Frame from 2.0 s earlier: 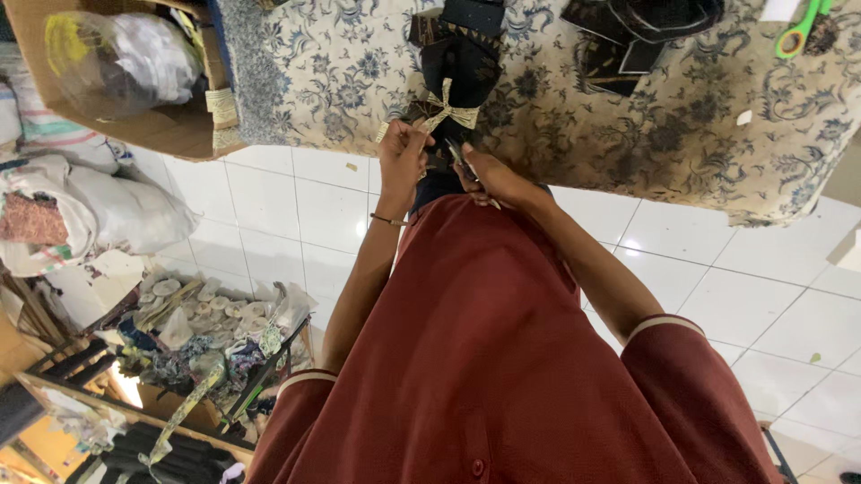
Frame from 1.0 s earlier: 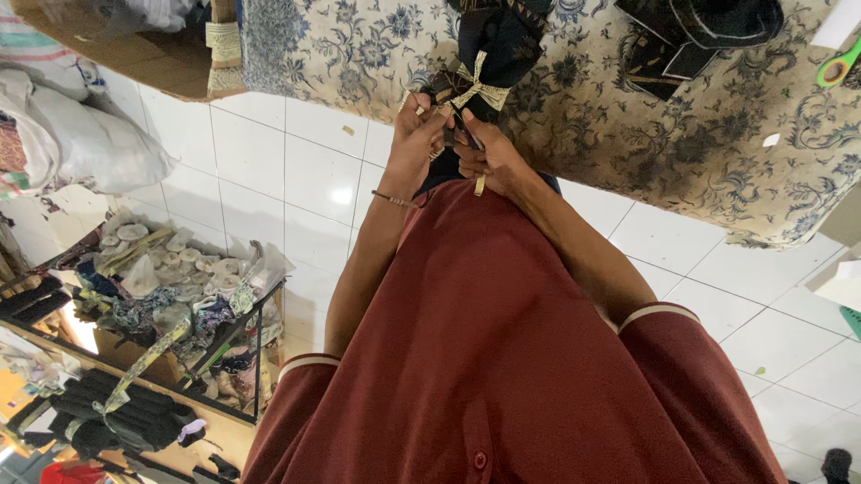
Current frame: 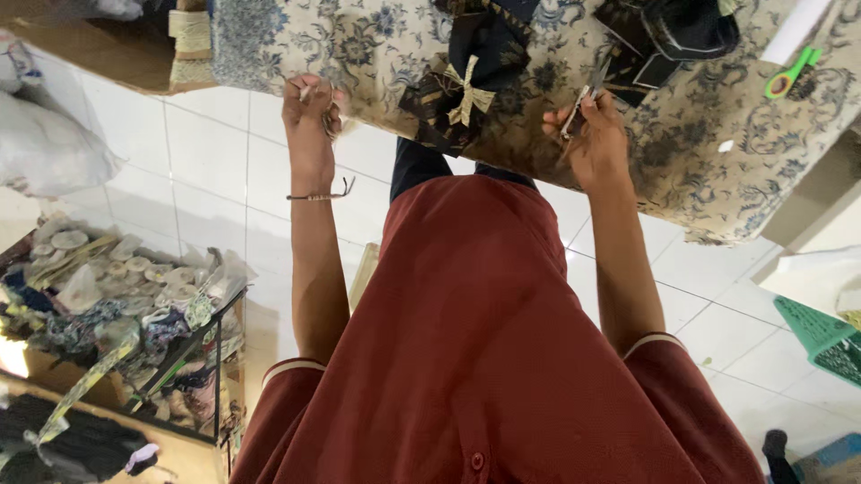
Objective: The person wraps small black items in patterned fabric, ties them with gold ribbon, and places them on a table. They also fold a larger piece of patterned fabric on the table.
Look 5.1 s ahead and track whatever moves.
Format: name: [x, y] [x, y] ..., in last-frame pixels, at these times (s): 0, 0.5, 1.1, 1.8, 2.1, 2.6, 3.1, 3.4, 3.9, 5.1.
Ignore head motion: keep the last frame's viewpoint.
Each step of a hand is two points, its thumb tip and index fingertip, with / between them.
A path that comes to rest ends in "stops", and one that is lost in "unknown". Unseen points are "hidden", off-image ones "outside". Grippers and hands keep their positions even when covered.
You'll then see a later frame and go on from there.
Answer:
thread snips with yellow tag: [585, 97] [599, 102] [562, 96] [524, 112] [521, 107] [572, 77] [591, 62] [584, 52] [579, 43] [578, 45]
gold ribbon offcut: [331, 121] [365, 135] [363, 119] [388, 107] [400, 101] stops
left hand: [326, 90]/[317, 85] [359, 94]/[352, 87] [351, 85]/[345, 80] [376, 79]/[365, 70] [436, 72]/[431, 71] [544, 161]/[523, 126] [606, 131]/[580, 124] [596, 119]/[591, 126] [587, 121]/[589, 128] [586, 121]/[590, 122]
right hand: [590, 99]/[585, 105] [618, 79]/[602, 73] [575, 90]/[545, 78] [529, 86]/[486, 64] [527, 88]/[473, 48] [589, 58]/[557, 52] [619, 22]/[575, 28] [608, 17]/[578, 24] [607, 12]/[571, 19] [602, 20]/[573, 18]

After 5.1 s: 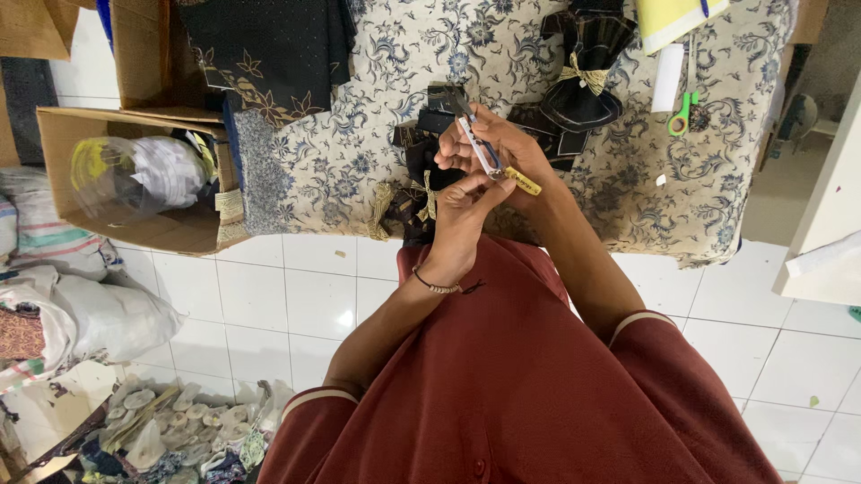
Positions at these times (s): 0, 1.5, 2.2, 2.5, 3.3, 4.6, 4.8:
thread snips with yellow tag: [475, 140] [477, 147] [477, 145] [479, 145] [490, 150] [640, 204] [618, 202]
black fabric bundle tied with gold ribbon: [424, 167] [424, 167] [424, 167] [424, 167] [424, 167] [495, 171] [489, 141]
left hand: [507, 186]/[510, 185] [506, 189]/[509, 191] [507, 188]/[508, 195] [507, 187]/[506, 197] [514, 190]/[510, 206] [506, 195]/[485, 188] [500, 159]/[480, 135]
right hand: [477, 123]/[464, 126] [476, 123]/[468, 130] [477, 125]/[467, 129] [478, 125]/[465, 129] [500, 135]/[476, 161] [629, 218]/[662, 215] [555, 205]/[566, 194]

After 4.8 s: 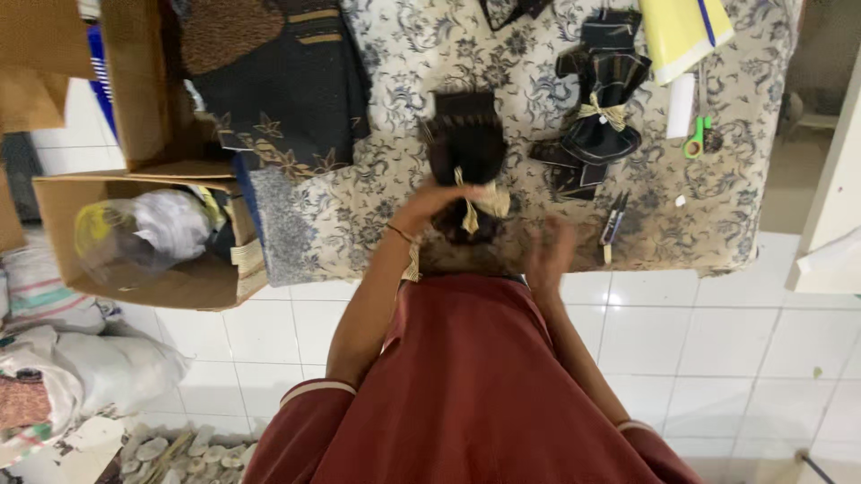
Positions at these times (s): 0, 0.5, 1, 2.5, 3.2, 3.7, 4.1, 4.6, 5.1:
black fabric bundle tied with gold ribbon: [465, 172] [433, 99] [439, 97] [444, 112] outside outside outside outside [426, 23]
gold ribbon offcut: [412, 262] [412, 262] [364, 232] hidden hidden hidden hidden hidden hidden
large black and brown patterned fabric: [280, 78] [280, 78] [280, 78] [280, 78] [280, 78] outside outside outside [163, 10]
left hand: [476, 192]/[456, 167] [425, 109]/[404, 108] [393, 248]/[382, 247] [303, 263]/[310, 263] [214, 104]/[195, 105] outside [213, 11]/[188, 10] [230, 40]/outside [226, 72]/[179, 38]
right hand: [535, 230]/[544, 218] [459, 181]/[462, 176] [453, 197]/[452, 196] [414, 128]/[455, 111] [414, 9]/outside outside outside outside [293, 82]/[305, 40]

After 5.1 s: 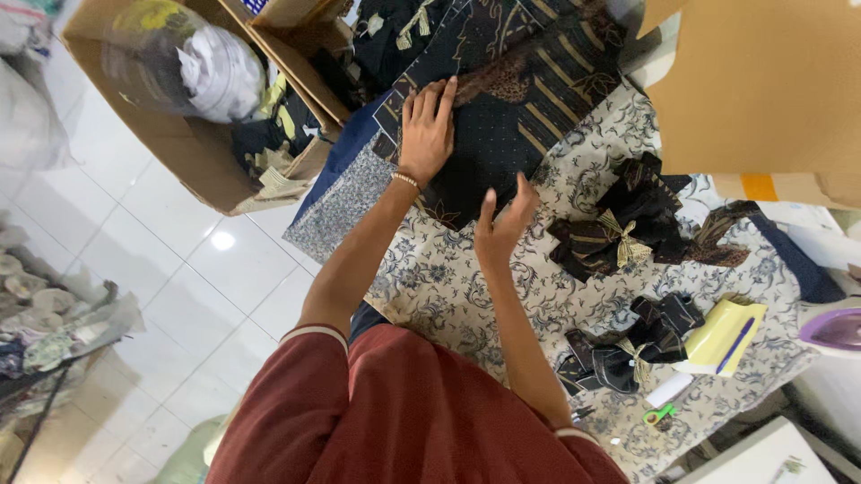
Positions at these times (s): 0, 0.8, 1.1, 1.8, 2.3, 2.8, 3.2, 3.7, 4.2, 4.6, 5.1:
large black and brown patterned fabric: [495, 108] [561, 143] [551, 173] [544, 203] [626, 325] [513, 240] [477, 249] [437, 255] [451, 256] [470, 256] [465, 247]
left hand: [447, 114]/[453, 74] [469, 251]/[485, 216] [534, 293]/[547, 284] [429, 172]/[451, 173] [450, 282]/[458, 236] [400, 383]/[401, 373] [421, 350]/[422, 334] [410, 275]/[417, 275] [416, 290]/[425, 279] [371, 243]/[357, 234] [352, 230]/[357, 226]
right hand: [491, 193]/[524, 175] [638, 237]/[649, 204] [623, 261]/[634, 241] [587, 318]/[629, 297] [718, 365]/[750, 347] [633, 201]/[639, 174] [519, 227]/[544, 203] [427, 306]/[426, 293] [441, 296]/[435, 294] [400, 310]/[406, 300] [351, 254]/[362, 239]

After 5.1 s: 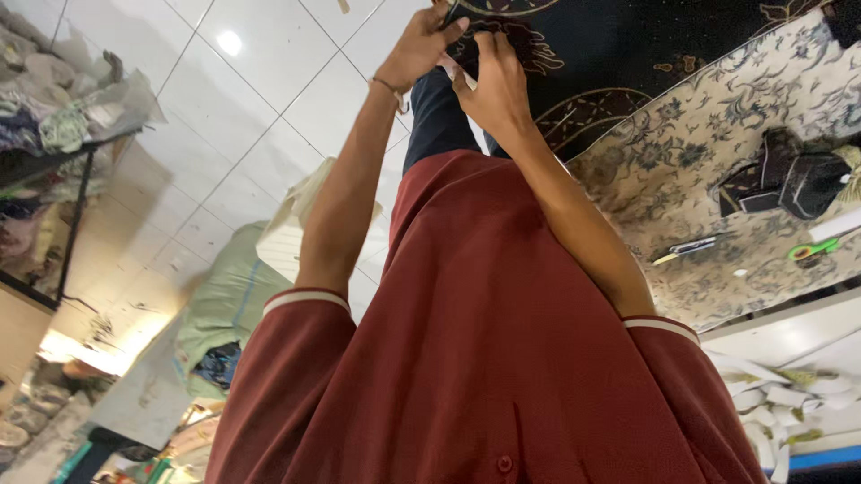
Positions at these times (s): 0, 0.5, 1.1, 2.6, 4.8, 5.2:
large black and brown patterned fabric: [612, 54] [575, 55] [520, 80] [512, 99] [519, 36] outside
left hand: [460, 25]/[464, 20] [448, 31]/[449, 4] [441, 29]/[465, 16] unknown
right hand: [461, 66]/[480, 37] [459, 54]/[469, 37] [471, 75]/[468, 60] [446, 83]/[455, 76] [500, 121]/[535, 140] [508, 92]/[519, 111]

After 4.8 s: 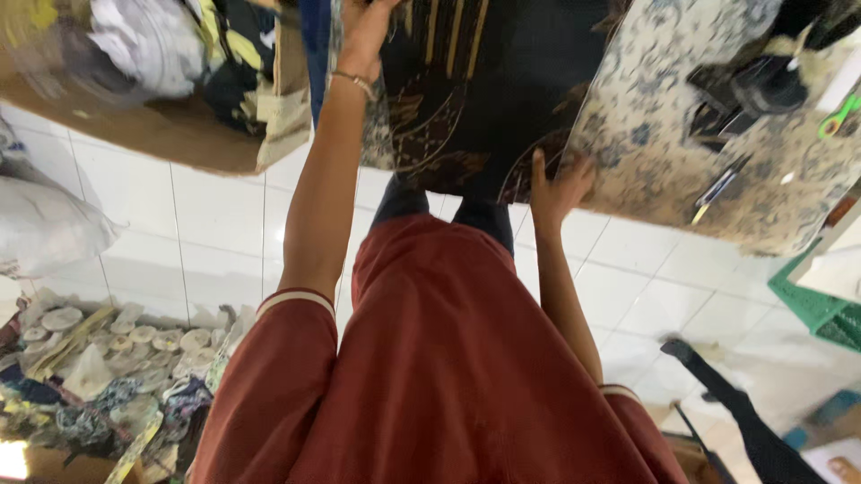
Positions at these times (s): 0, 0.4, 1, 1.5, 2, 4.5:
large black and brown patterned fabric: [498, 87] [496, 51] outside outside [518, 33] hidden
left hand: outside outside [565, 216]/[555, 202] [563, 111]/[545, 107] [489, 95]/[480, 96] [489, 126]/[470, 120]
right hand: [521, 154]/[559, 149] [514, 129]/[531, 136] unknown

